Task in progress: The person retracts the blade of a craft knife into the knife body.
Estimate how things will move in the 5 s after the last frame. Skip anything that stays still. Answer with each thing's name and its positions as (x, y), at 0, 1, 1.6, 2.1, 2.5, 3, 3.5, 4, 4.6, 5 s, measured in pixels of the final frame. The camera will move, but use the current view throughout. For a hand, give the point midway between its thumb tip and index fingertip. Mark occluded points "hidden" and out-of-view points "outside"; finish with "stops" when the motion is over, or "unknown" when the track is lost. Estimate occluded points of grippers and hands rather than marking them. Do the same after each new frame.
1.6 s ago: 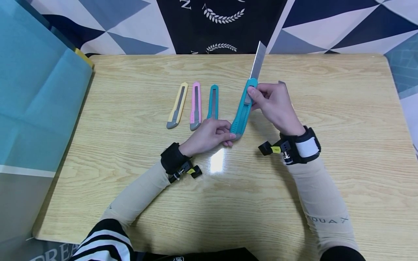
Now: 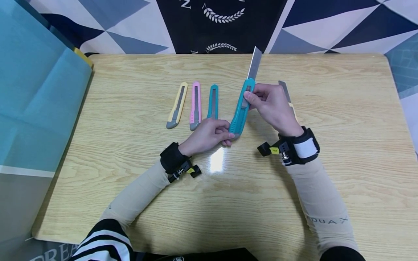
large teal craft knife: (242, 107) (241, 101) (242, 102) (242, 102) (242, 102) (240, 100) (237, 97) stops
left hand: (239, 137) (239, 132) (241, 133) (240, 135) (240, 134) (240, 131) (238, 128) stops

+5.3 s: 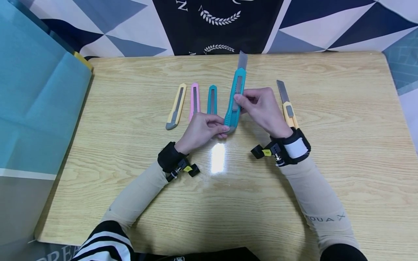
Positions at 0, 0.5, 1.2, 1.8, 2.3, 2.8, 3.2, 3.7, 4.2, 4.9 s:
large teal craft knife: (236, 98) (235, 97) (234, 92) (235, 91) (234, 91) (232, 91) (232, 92) (231, 89) stops
left hand: (234, 127) (234, 127) (233, 121) (233, 121) (233, 121) (232, 121) stops
right hand: (241, 97) (240, 100) (238, 96) (238, 97) (238, 99) (236, 101) (235, 101) stops

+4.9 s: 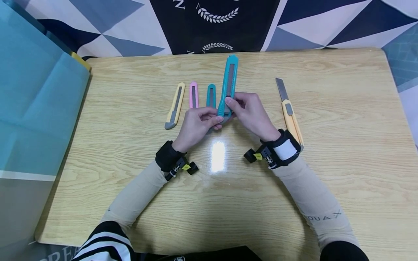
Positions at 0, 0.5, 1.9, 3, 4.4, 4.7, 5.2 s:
large teal craft knife: (229, 86) (227, 86) (227, 94) (227, 106) stops
left hand: (229, 118) (227, 117) (229, 123) (229, 124) (231, 126) stops
right hand: (232, 102) (230, 103) (235, 101) (237, 109) (290, 84) (296, 97) (292, 108)

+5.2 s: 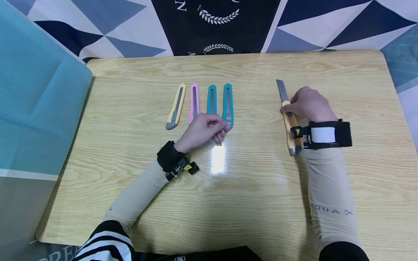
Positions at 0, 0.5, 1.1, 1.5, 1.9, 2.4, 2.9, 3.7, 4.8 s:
large yellow craft knife: (289, 120) (287, 116) (258, 106) (245, 104) (242, 105) stops
left hand: (232, 127) (233, 127) (236, 131) (239, 132) stops
right hand: (293, 108) (290, 104) (268, 89) (258, 86) (255, 87) (253, 88) (252, 91) (252, 92) (249, 93)

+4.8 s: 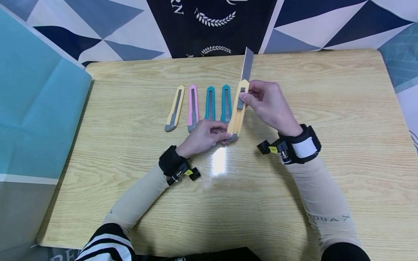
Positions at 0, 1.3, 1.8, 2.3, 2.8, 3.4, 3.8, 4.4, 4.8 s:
large yellow craft knife: (238, 109) (238, 106) (238, 105) (237, 105) (236, 105) stops
left hand: (237, 135) (237, 131) (238, 131) (236, 130) (236, 129) (235, 129) stops

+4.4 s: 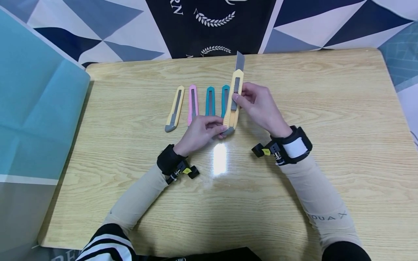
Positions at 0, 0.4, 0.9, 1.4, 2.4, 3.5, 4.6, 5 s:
large yellow craft knife: (233, 102) (234, 102) (233, 101) (235, 98) (234, 100) (233, 99) (232, 95) (229, 93)
left hand: (233, 127) (234, 127) (234, 126) (232, 122) (232, 124) (232, 124) (230, 121) (228, 119)
right hand: (239, 94) (240, 98) (238, 97) (240, 95) (239, 97) (238, 99) (236, 97) (233, 100)

